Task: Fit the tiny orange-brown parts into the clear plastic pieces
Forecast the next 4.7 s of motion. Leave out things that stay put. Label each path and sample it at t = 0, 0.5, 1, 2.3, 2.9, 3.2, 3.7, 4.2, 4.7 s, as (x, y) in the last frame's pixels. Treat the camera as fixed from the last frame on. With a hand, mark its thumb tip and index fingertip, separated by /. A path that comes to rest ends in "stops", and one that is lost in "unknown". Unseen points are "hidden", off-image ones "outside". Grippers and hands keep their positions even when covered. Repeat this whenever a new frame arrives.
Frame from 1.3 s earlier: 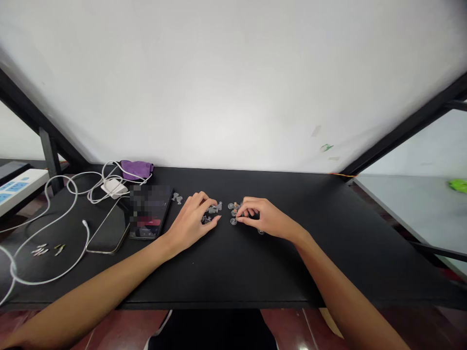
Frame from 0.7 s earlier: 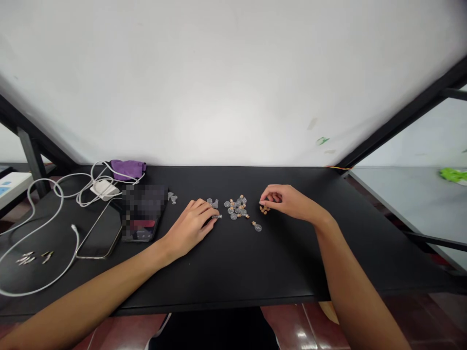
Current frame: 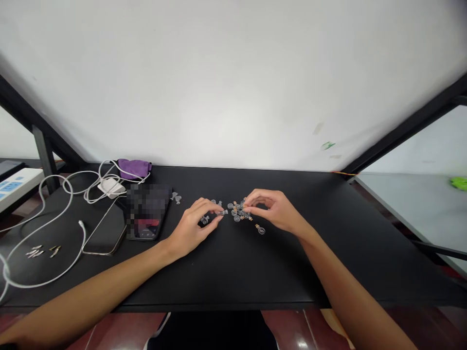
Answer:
clear plastic piece: (223, 212) (225, 216) (227, 220) (226, 221) (239, 227) (244, 229) stops
tiny orange-brown part: (244, 209) (232, 215) (231, 219) (229, 219) (244, 223) (248, 224) stops
clear plastic piece: hidden hidden hidden hidden hidden hidden (225, 218) (220, 209) (225, 214)
tiny orange-brown part: hidden hidden hidden hidden hidden hidden (270, 205) (265, 200) (231, 214)
left hand: (220, 216)/(224, 212) (222, 219)/(226, 214) (224, 222)/(229, 218) (223, 224)/(227, 221) (219, 220)/(226, 211) (218, 221)/(227, 219) (220, 221)/(229, 219) (217, 212)/(219, 206) (223, 217)/(224, 212)
right hand: (245, 210)/(245, 207) (232, 219)/(233, 217) (232, 221)/(233, 222) (230, 219)/(233, 222) (243, 224)/(248, 225) (246, 224)/(252, 226) (269, 203)/(273, 206) (264, 200)/(267, 203) (234, 216)/(233, 217)

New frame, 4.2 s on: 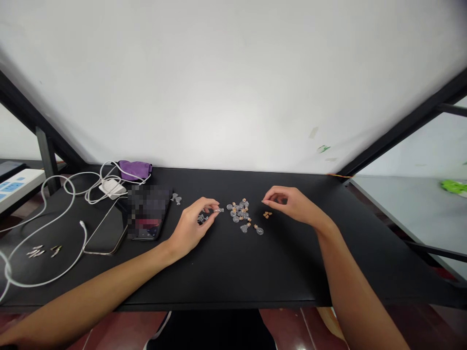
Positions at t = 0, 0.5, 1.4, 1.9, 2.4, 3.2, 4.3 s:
clear plastic piece: (220, 210) (225, 215) (225, 216) (225, 217) (224, 215) (235, 218) (235, 219)
tiny orange-brown part: (263, 201) (230, 214) (229, 215) (229, 216) (228, 214) (237, 213) hidden
left hand: (216, 213)/(219, 207) (222, 217)/(223, 212) (224, 219)/(220, 212) (224, 219)/(219, 214) (223, 219)/(221, 217) (213, 211)/(214, 202) (222, 228)/(226, 223)
right hand: (262, 201)/(265, 204) (233, 217)/(232, 217) (233, 218)/(231, 217) (232, 216)/(229, 217) (231, 214)/(227, 215) (237, 213)/(236, 214) (261, 211)/(266, 214)

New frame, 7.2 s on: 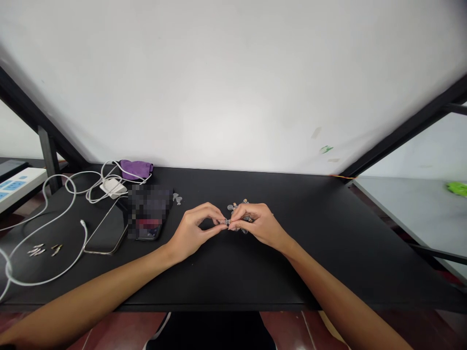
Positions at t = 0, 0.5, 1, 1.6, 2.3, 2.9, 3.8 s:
clear plastic piece: (226, 223) (226, 223) (226, 220) (225, 219) (244, 221) (244, 222) hidden
tiny orange-brown part: (231, 223) (230, 223) (230, 219) (229, 218) (248, 217) hidden hidden
tiny orange-brown part: hidden hidden hidden hidden hidden (267, 216) (242, 214)
left hand: (226, 227)/(225, 224) (228, 228)/(226, 223) (226, 224)/(223, 220) (226, 224)/(223, 221) (212, 214)/(212, 205) (214, 215)/(220, 215) (220, 220)/(225, 217)
right hand: (228, 225)/(235, 227) (229, 223)/(234, 227) (230, 224)/(230, 218) (227, 218)/(231, 221) (246, 216)/(249, 218) (269, 215)/(271, 212) (245, 219)/(243, 214)

